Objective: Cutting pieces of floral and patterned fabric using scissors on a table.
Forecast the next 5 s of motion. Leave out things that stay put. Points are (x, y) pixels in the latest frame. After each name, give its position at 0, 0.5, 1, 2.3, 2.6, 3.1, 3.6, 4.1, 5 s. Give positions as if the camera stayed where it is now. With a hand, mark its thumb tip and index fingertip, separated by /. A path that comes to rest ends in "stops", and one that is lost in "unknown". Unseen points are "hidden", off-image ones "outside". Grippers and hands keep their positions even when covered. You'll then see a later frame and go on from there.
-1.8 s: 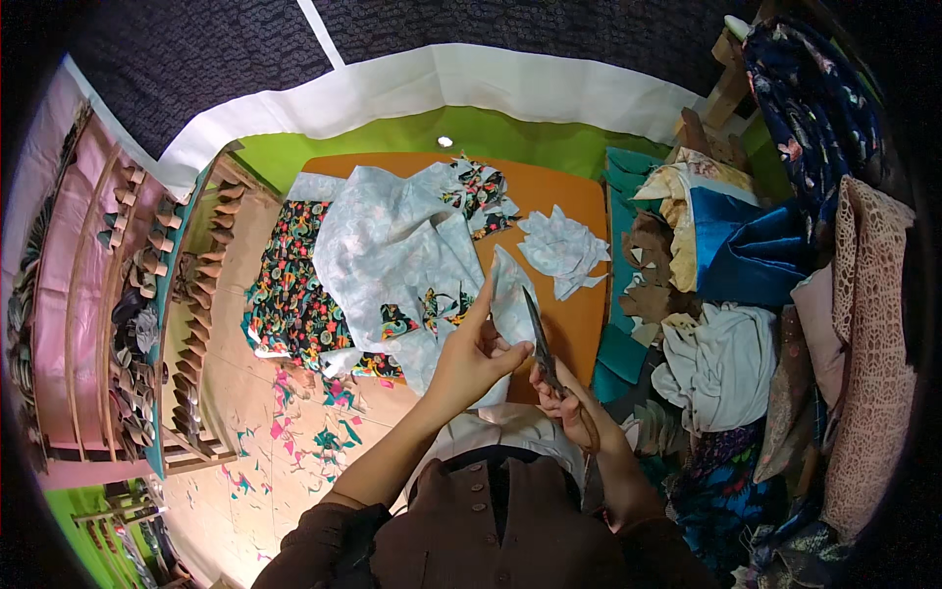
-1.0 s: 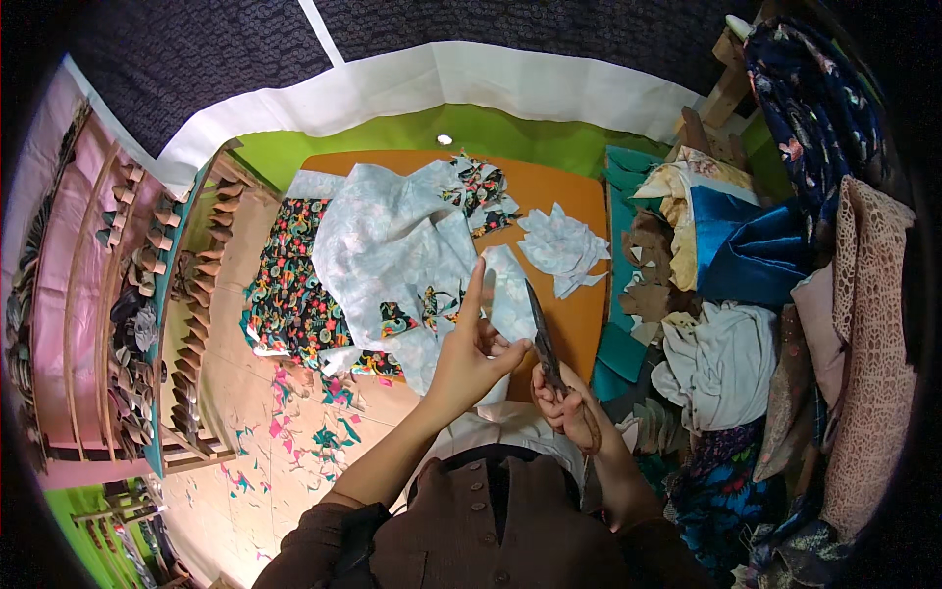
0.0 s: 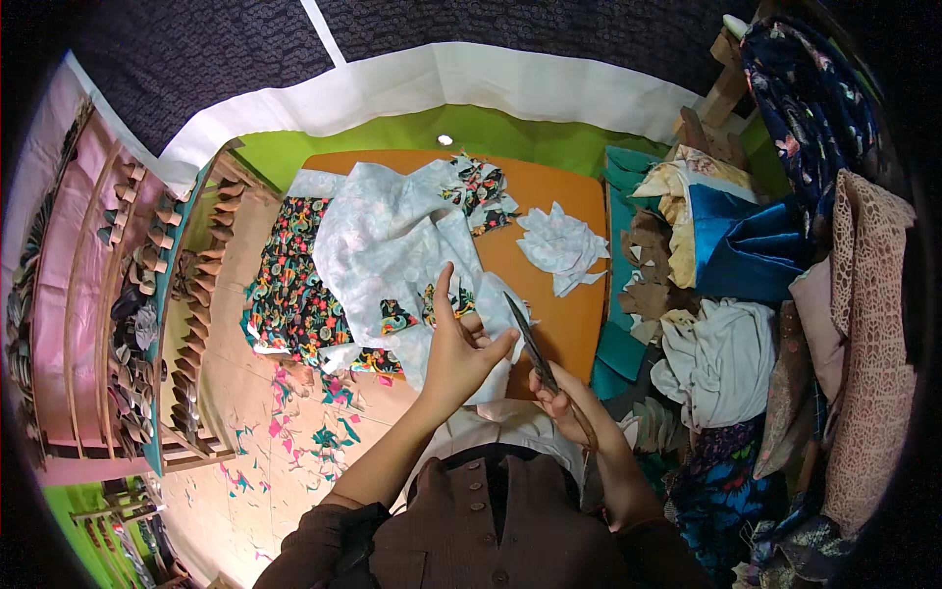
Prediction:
large metal scissors: (540, 365) (534, 370) (523, 367) (463, 341) (452, 338) (439, 329) (437, 319) (431, 310) (424, 307)
large floral fabric with pale blue reverse: (400, 261) (400, 263) (395, 264) (373, 238) (373, 236) (366, 235) stops
left hand: (508, 338)/(452, 272) (504, 352)/(452, 281) (489, 335)/(433, 282) (441, 293)/(432, 276) (433, 292)/(433, 295) (419, 292)/(419, 291) (419, 297)/(421, 297) (412, 288)/(412, 288) (406, 282)/(406, 287)
right hand: (558, 396)/(534, 385) (557, 398)/(525, 385) (536, 394)/(510, 380) (471, 345)/(456, 345) (442, 367)/(442, 341) (419, 362)/(426, 336) (414, 358)/(417, 350) (409, 351)/(416, 338) (411, 356)/(412, 342)

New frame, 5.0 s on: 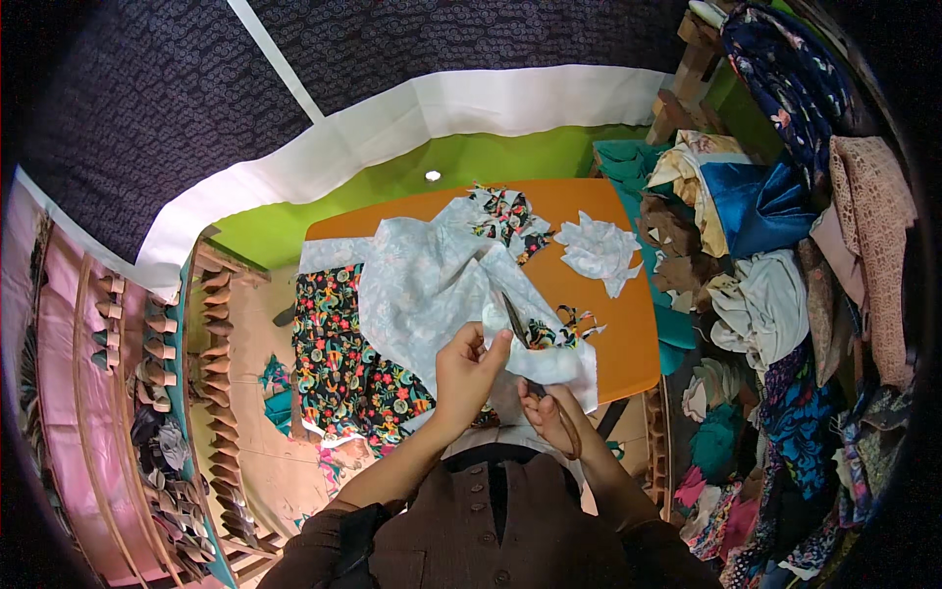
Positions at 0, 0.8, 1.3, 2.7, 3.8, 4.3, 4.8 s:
curved pale blue fabric piece: (542, 365) (523, 366) (525, 364) (531, 374) (532, 380) (528, 382) (526, 386)
right hand: (544, 401)/(515, 387) (537, 396)/(511, 378) (540, 395)/(512, 389) (545, 394)/(519, 403) (550, 404)/(527, 361) (560, 391)/(530, 360) (535, 410)/(521, 360)

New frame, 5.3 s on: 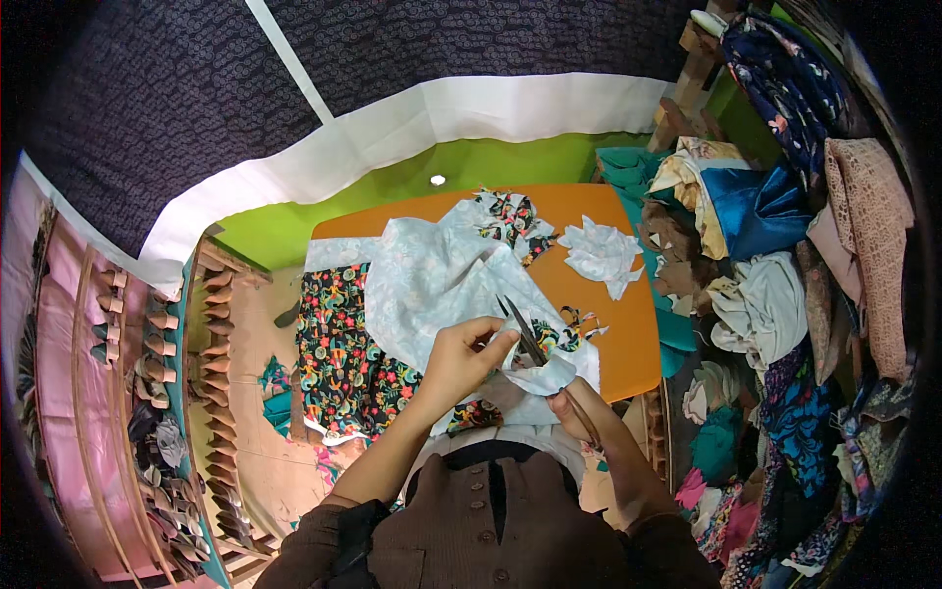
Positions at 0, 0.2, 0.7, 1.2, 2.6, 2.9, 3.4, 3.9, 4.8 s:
curved pale blue fabric piece: (536, 380) (534, 381) (534, 383) (530, 388) (566, 338) (592, 330) (603, 260) hidden hidden
left hand: (512, 335)/(508, 340) (516, 336)/(513, 337) (518, 340)/(508, 353) (517, 354)/(504, 369) (539, 310)/(557, 313) (561, 299)/(577, 305) (554, 268)/(534, 256) (485, 352)/(478, 335) (465, 294)/(468, 286)
right hand: (552, 404)/(530, 366) (549, 403)/(529, 362) (542, 402)/(530, 367) (544, 399)/(533, 370) (596, 319)/(558, 332) (626, 286)/(620, 280) (623, 250)/(620, 237) (530, 334)/(530, 315) (520, 278)/(509, 267)

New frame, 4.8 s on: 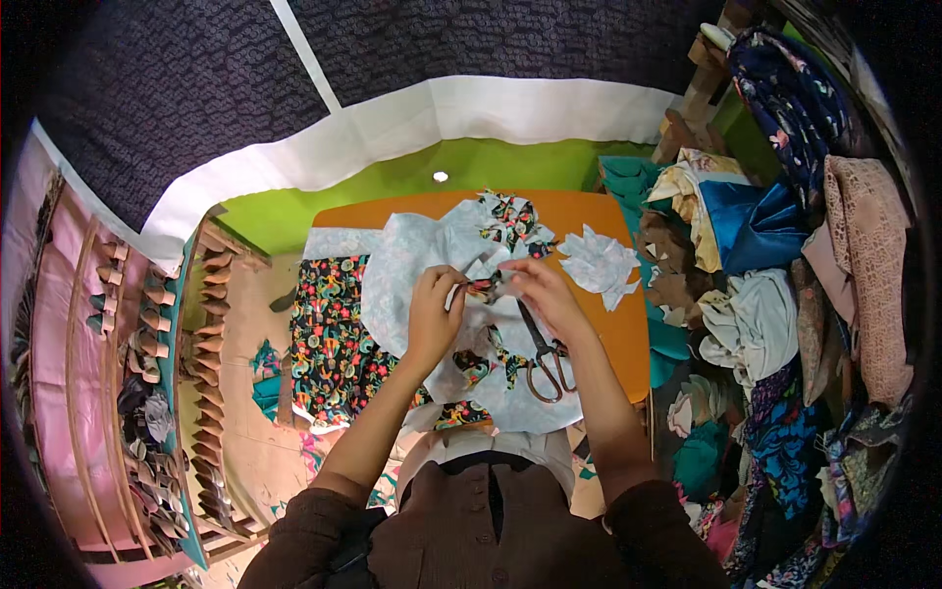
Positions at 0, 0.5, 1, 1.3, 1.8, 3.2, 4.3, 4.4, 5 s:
large metal scissors: (542, 350) (542, 350) (542, 350) (539, 350) (541, 347) (528, 320) (519, 355) stops
left hand: (461, 289)/(464, 282) (444, 301)/(460, 294) (479, 350)/(486, 349) (470, 344)/(480, 346) (465, 328)/(478, 329) (501, 348)/(501, 352) (490, 316)/(484, 315) stops
right hand: (515, 278)/(506, 266) (491, 356)/(485, 335) (496, 383)/(498, 347) (533, 379)/(536, 350) (552, 374)/(562, 348) (508, 334)/(522, 316) (516, 378)/(504, 362) (523, 375)/(503, 363) (533, 381)/(510, 373)

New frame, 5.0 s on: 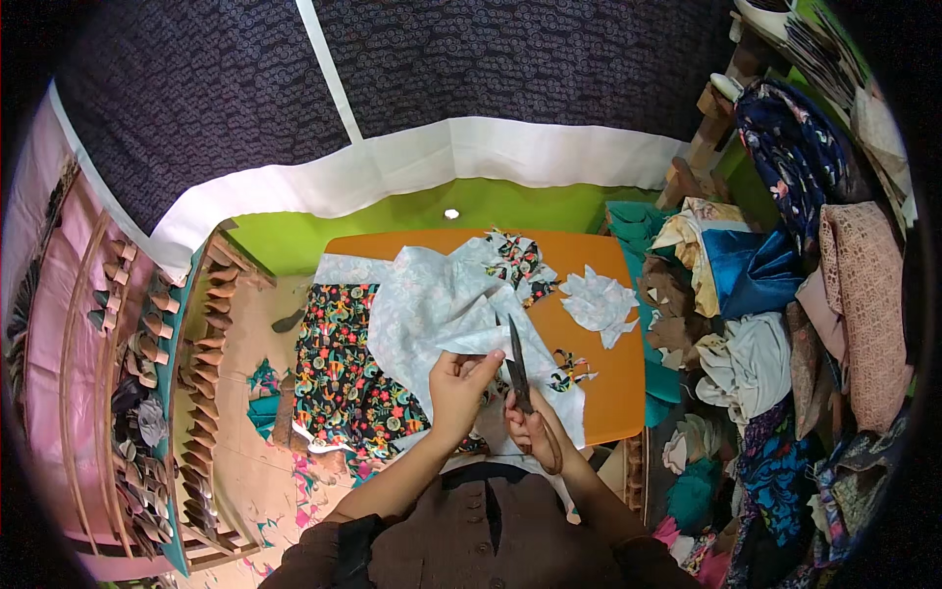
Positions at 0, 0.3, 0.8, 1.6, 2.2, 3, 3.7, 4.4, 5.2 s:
large metal scissors: (523, 392) (524, 392) (525, 397) (525, 401) (524, 403) (523, 406) (523, 397) (541, 393) (612, 398)
large floral fabric with pale blue reverse: (447, 317) (445, 317) (442, 318) (441, 317) (441, 318) (442, 320) (443, 317) (451, 316) (482, 328)
left hand: (498, 354)/(488, 348) (500, 356)/(488, 353) (504, 366)/(494, 351) (500, 385)/(495, 357) (497, 395)/(495, 367) (497, 403)/(493, 380) (502, 363)/(494, 366) (520, 367)/(512, 374) (582, 367)/(575, 364)
right hand: (534, 416)/(511, 408) (544, 415)/(514, 405) (544, 419)/(515, 407) (558, 420)/(514, 417) (553, 427)/(519, 419) (530, 416)/(516, 424) (531, 422)/(513, 408) (560, 409)/(524, 413) (627, 416)/(584, 414)

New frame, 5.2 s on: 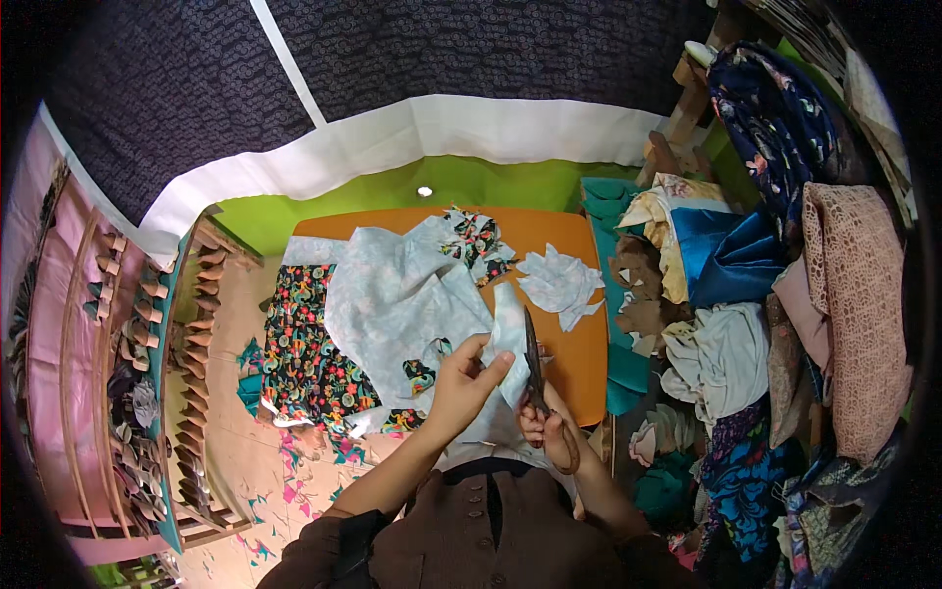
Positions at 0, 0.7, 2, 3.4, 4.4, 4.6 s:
large metal scissors: (537, 389) (556, 396) (520, 399) (457, 394) (444, 391) (448, 392)
large floral fabric with pale blue reverse: (406, 309) (421, 314) (403, 312) (376, 308) stops
left hand: (509, 353)/(506, 349) (537, 366)/(533, 366) (494, 354)/(475, 360) (444, 361)/(446, 358) (425, 346)/(429, 342) (427, 355)/(432, 357)
right hand: (555, 409)/(519, 401) (570, 412)/(535, 400) (531, 420)/(509, 414) (456, 425)/(452, 382) (438, 424)/(440, 400) (448, 422)/(440, 404)

